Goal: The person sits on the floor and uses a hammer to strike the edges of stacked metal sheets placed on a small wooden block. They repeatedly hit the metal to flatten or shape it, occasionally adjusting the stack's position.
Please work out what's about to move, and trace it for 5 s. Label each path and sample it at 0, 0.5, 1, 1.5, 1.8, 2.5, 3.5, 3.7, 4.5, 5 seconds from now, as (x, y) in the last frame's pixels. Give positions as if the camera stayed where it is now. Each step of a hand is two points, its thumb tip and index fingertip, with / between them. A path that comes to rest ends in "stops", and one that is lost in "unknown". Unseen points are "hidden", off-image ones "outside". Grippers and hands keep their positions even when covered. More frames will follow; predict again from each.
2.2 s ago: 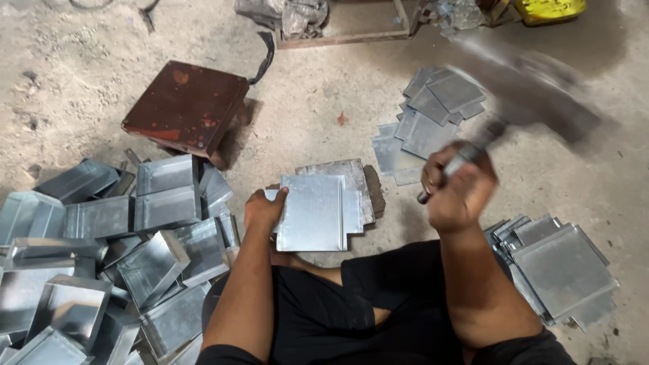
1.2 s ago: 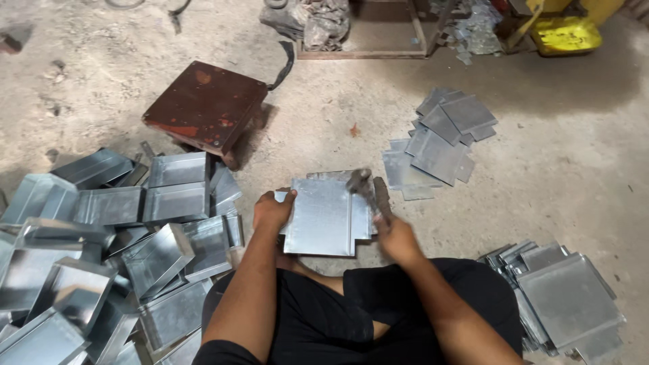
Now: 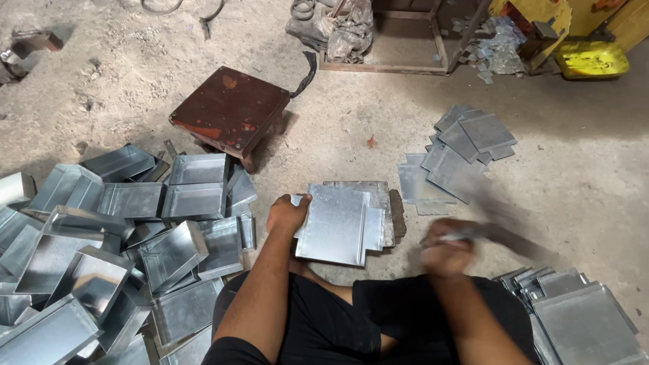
ball-peen hammer: (487, 231) (614, 197) (426, 160) (384, 205) (622, 185) (619, 204) (378, 215) (428, 163) (463, 153) (388, 200)
notched galvanized metal sheet: (334, 224) (332, 223) (332, 223) (334, 220) (334, 221) (337, 218) (334, 216) (333, 214) stops
left hand: (310, 196)/(290, 200) (307, 197)/(286, 200) (305, 194)/(286, 199) (305, 193)/(286, 197) (304, 194)/(285, 199) (303, 193)/(285, 197) (300, 191)/(284, 195) stops
right hand: (440, 229)/(426, 220) (528, 232)/(502, 218) (426, 200)/(422, 200) (391, 231)/(394, 235) (526, 218)/(508, 205) (531, 229)/(510, 216) (384, 235)/(391, 240) (430, 206)/(427, 211) (448, 201)/(444, 203) (397, 227)/(403, 227)

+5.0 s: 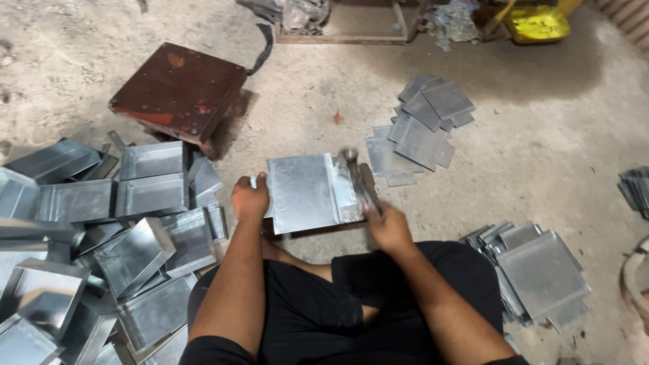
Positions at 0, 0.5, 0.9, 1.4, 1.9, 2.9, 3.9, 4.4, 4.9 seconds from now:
ball-peen hammer: (357, 178) (420, 200) (476, 118) (368, 176) (378, 186) (452, 113) (422, 190) (588, 202) (437, 118)
notched galvanized metal sheet: (303, 193) (307, 193) (305, 190) (308, 188) (307, 184) (304, 180) stops
right hand: (367, 205)/(372, 204) (399, 218)/(399, 211) (436, 180)/(434, 185) (378, 203)/(383, 202) (391, 212)/(392, 210) (444, 174)/(434, 181) (397, 220)/(395, 216) (518, 224)/(495, 193) (416, 180)/(417, 186)

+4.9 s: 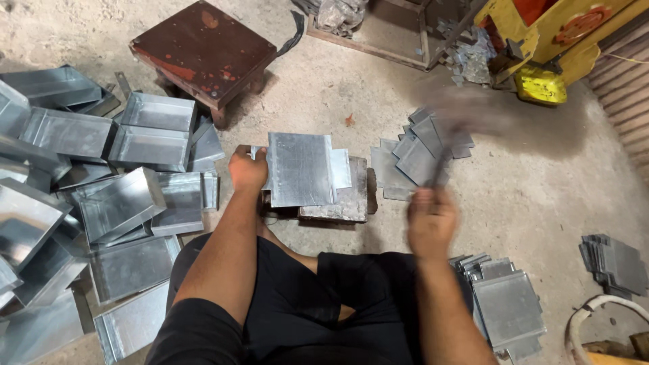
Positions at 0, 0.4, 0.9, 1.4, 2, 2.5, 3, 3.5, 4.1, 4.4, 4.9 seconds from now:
ball-peen hammer: (452, 144) (359, 204) (568, 227) (466, 144) (421, 150) (357, 200) (455, 225) (544, 173) (461, 161) (373, 212) (342, 223)
right hand: (420, 194)/(417, 200) (370, 226)/(372, 224) (504, 229)/(514, 205) (441, 185)/(444, 173) (410, 184)/(422, 169) (358, 216)/(366, 207) (407, 225)/(419, 209) (469, 208)/(480, 187) (428, 203)/(440, 185) (365, 231)/(373, 215) (347, 247)/(353, 229)

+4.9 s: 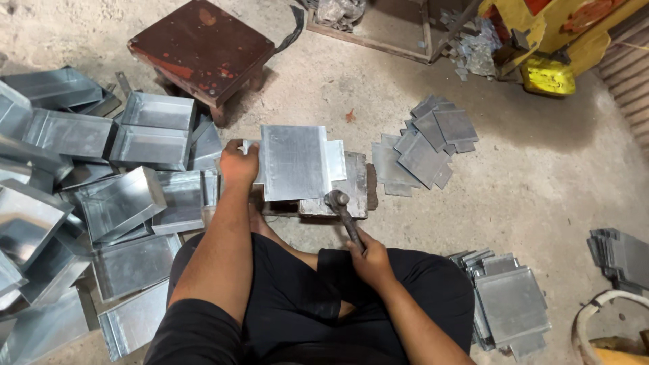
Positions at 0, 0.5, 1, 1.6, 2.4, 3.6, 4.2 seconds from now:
ball-peen hammer: (345, 216) (394, 182) (357, 171) (369, 171) (369, 166) (362, 212) (390, 196)
notched galvanized metal sheet: (294, 163) (288, 175) (290, 173) (286, 174) (284, 168) (279, 165) (304, 178)
left hand: (258, 145)/(243, 143) (264, 158)/(245, 136) (263, 156)/(245, 135) (259, 159)/(239, 138) (254, 153)/(235, 135) (249, 152)/(241, 151) (248, 184)/(268, 162)
right hand: (350, 239)/(356, 221) (392, 213)/(396, 203) (361, 194)/(365, 184) (368, 200)/(374, 183) (368, 198)/(374, 183) (355, 226)/(358, 232) (381, 203)/(374, 207)

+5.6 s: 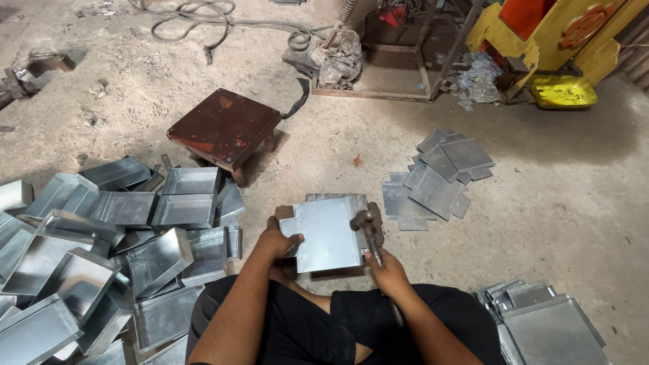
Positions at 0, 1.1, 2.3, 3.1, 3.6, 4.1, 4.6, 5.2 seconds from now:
ball-peen hammer: (372, 245) (368, 244) (361, 243) (355, 245) (552, 256) (362, 199) (361, 212) (363, 216)
left hand: (302, 238)/(269, 219) (298, 230)/(266, 218) (302, 234)/(282, 214) (307, 244)/(289, 214) (309, 245)/(292, 216) (306, 241)/(289, 211) stops
right hand: (367, 254)/(369, 257) (364, 263)/(370, 263) (359, 262)/(365, 263) (355, 262)/(361, 264) (508, 260)/(500, 236) (368, 225)/(378, 205) (365, 229)/(371, 216) (372, 231)/(379, 218)

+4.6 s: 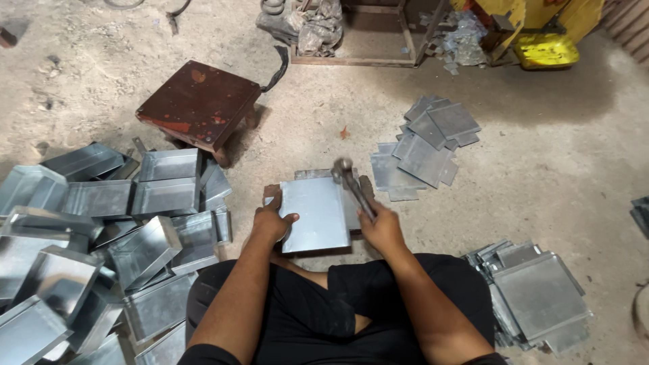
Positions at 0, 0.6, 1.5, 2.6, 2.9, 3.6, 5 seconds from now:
ball-peen hammer: (354, 187) (356, 191) (395, 145) (357, 196) (468, 135) (498, 157) (427, 192)
notched galvanized metal sheet: (314, 214) (312, 212) (315, 211) (312, 205) (311, 206) (311, 207) (307, 202)
left hand: (298, 217)/(278, 190) (296, 214)/(279, 188) (296, 212)/(263, 183) (292, 207)/(249, 184) (292, 207)/(247, 186) (291, 206)/(246, 186) (285, 202)/(246, 185)
right hand: (358, 204)/(364, 191) (366, 206)/(372, 192) (400, 186)/(407, 168) (367, 210)/(375, 202) (439, 189)/(440, 167) (442, 206)/(440, 191) (402, 212)/(404, 198)

